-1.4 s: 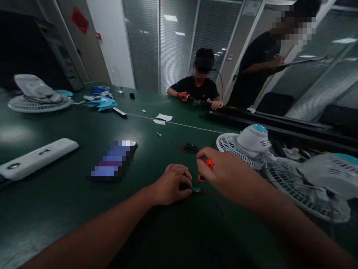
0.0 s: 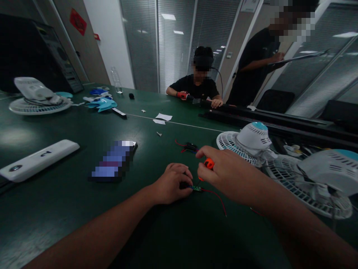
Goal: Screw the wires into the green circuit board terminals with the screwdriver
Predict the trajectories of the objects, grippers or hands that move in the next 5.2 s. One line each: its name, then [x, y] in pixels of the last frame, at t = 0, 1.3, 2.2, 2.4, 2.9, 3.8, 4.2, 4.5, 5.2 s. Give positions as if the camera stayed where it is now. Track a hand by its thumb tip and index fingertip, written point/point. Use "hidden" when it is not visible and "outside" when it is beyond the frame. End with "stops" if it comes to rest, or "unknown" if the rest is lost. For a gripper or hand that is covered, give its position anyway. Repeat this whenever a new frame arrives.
right hand: [203, 167]/[197, 163] [200, 162]/[196, 160] [202, 165]/[197, 159] [202, 164]/[197, 157] [192, 153]/[203, 170] [201, 162]/[200, 161] [201, 163]/[200, 160] [200, 164]/[200, 159] [200, 166]/[198, 157]

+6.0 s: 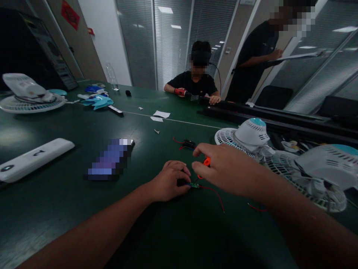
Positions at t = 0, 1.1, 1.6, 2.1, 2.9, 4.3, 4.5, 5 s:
right hand: [194, 161]/[194, 157] [199, 161]/[195, 151] [198, 163]/[196, 152] [198, 163]/[196, 152] [191, 152]/[198, 164] [199, 163]/[193, 148] stops

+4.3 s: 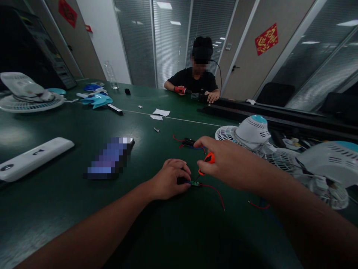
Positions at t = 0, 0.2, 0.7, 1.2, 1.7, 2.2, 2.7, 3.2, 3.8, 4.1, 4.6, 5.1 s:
right hand: [199, 161]/[193, 146] [199, 162]/[193, 148] [198, 162]/[194, 149] [199, 155]/[197, 155] [198, 160]/[193, 147] [198, 161]/[194, 147] [198, 163]/[192, 147] [198, 163]/[192, 145] [200, 154]/[201, 157] [199, 158]/[194, 147] [198, 160]/[192, 145] [197, 161]/[192, 145]

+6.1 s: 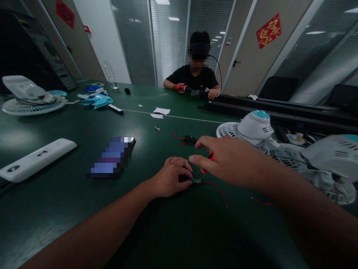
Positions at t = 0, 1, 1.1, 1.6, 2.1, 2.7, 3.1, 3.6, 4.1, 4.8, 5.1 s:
right hand: [195, 157]/[196, 149] [200, 155]/[195, 141] [200, 155]/[196, 141] [200, 156]/[195, 142] [201, 158]/[195, 142] [195, 148]/[203, 155] [203, 153]/[198, 149] [200, 156]/[197, 142] [200, 158]/[196, 142] [200, 159]/[197, 141] [194, 156]/[196, 142]

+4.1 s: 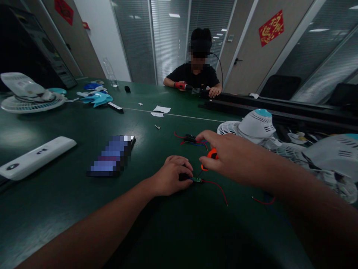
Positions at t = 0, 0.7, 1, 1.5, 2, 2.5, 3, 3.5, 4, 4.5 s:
right hand: [201, 157]/[196, 141] [201, 157]/[198, 140] [194, 155]/[197, 141] [201, 150]/[198, 143] [201, 154]/[197, 139] [200, 157]/[198, 141] [201, 145]/[204, 151] [200, 152]/[196, 139] [199, 155]/[195, 140] [201, 156]/[196, 140]

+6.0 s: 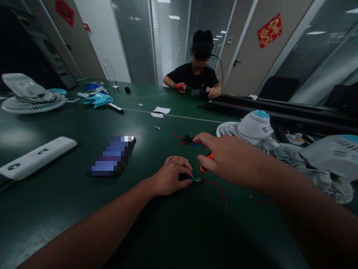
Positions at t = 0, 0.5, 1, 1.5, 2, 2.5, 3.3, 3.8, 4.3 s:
right hand: [200, 155]/[194, 142] [199, 158]/[194, 142] [200, 159]/[193, 142] [194, 154]/[195, 145] [202, 150]/[197, 140] [199, 154]/[195, 138] [198, 153]/[196, 137] [202, 147]/[202, 145] [201, 151]/[197, 137]

